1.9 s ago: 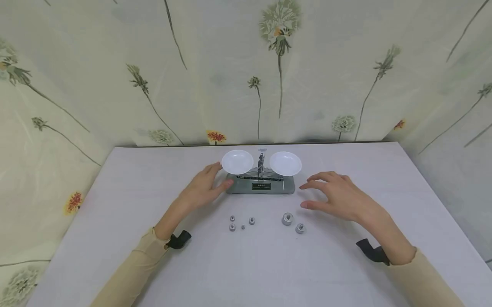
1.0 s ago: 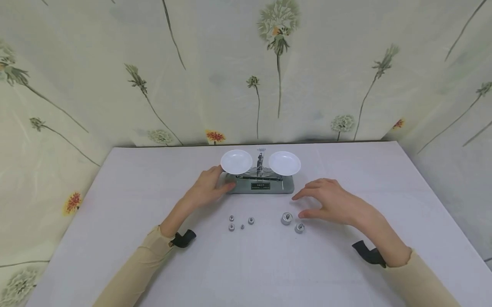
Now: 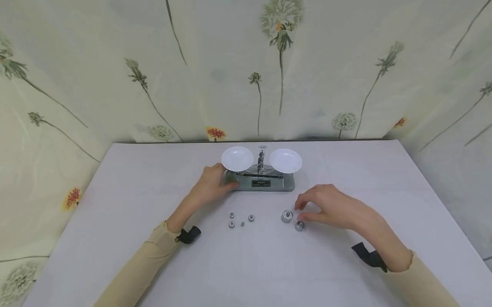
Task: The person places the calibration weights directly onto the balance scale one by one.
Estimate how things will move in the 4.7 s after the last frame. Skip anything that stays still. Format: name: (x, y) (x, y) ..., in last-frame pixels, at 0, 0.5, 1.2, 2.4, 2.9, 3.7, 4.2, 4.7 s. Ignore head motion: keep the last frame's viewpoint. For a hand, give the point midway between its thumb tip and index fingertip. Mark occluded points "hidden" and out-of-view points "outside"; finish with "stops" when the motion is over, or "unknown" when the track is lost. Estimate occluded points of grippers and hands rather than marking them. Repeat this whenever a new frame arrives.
medium silver calibration weight: (300, 225) (300, 225) (300, 224) (303, 204) (302, 199) (300, 197) (300, 195) (300, 190)
right hand: (305, 215) (305, 225) (306, 226) (309, 208) (307, 203) (306, 200) (305, 198) (305, 194)

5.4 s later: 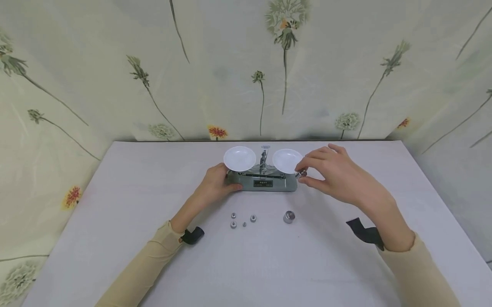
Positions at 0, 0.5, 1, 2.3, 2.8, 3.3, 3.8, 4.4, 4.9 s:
medium silver calibration weight: (302, 173) (298, 168) (295, 162) (290, 159) stops
right hand: (308, 178) (305, 172) (302, 167) (296, 163) (296, 163) (297, 162) (298, 165) (301, 170) (301, 180)

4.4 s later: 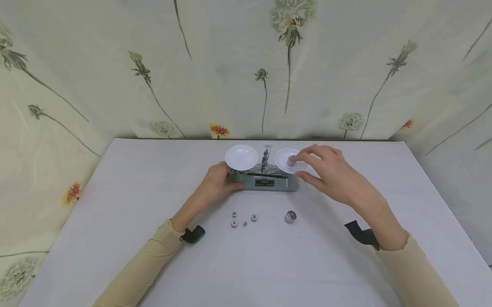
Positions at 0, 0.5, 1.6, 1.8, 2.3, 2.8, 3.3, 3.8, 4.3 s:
right hand: (304, 170) (304, 180) (300, 196) (299, 199) (293, 205) (292, 210) (294, 219) stops

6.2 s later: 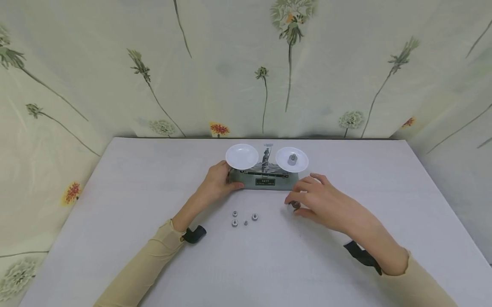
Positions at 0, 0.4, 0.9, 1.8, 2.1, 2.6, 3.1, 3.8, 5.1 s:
large silver calibration weight: (295, 205) (297, 200) (297, 195) (300, 186) (301, 180) (301, 170) (301, 166) (298, 163) (295, 163)
right hand: (301, 208) (302, 204) (303, 199) (306, 191) (307, 186) (307, 175) (306, 170) (303, 167) (302, 167)

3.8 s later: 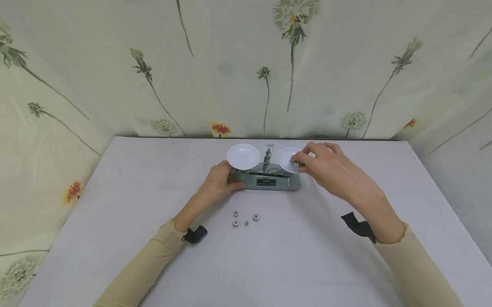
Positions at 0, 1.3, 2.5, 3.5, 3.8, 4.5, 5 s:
left hand: (252, 173) (252, 173) (251, 173) (245, 175) (244, 177) (243, 185) (247, 192)
right hand: (305, 167) (303, 167) (306, 163) (311, 167) (306, 174) (302, 176) (300, 176)

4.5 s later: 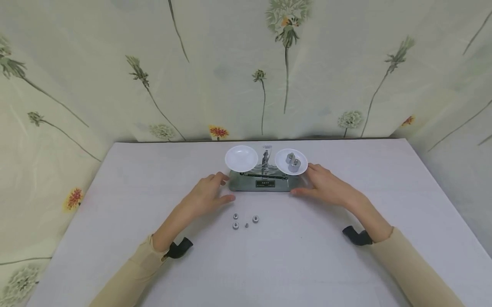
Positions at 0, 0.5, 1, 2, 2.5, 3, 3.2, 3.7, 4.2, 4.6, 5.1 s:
small silver calibration weight: (235, 217) (235, 217) (235, 217) (235, 217) (236, 216) (235, 214) (236, 208) (239, 196) (238, 191) (240, 189) (240, 185)
left hand: (241, 187) (246, 194) (248, 202) (247, 215) (247, 218) (247, 216) (246, 210) (249, 197) (251, 193) (253, 191) (254, 188)

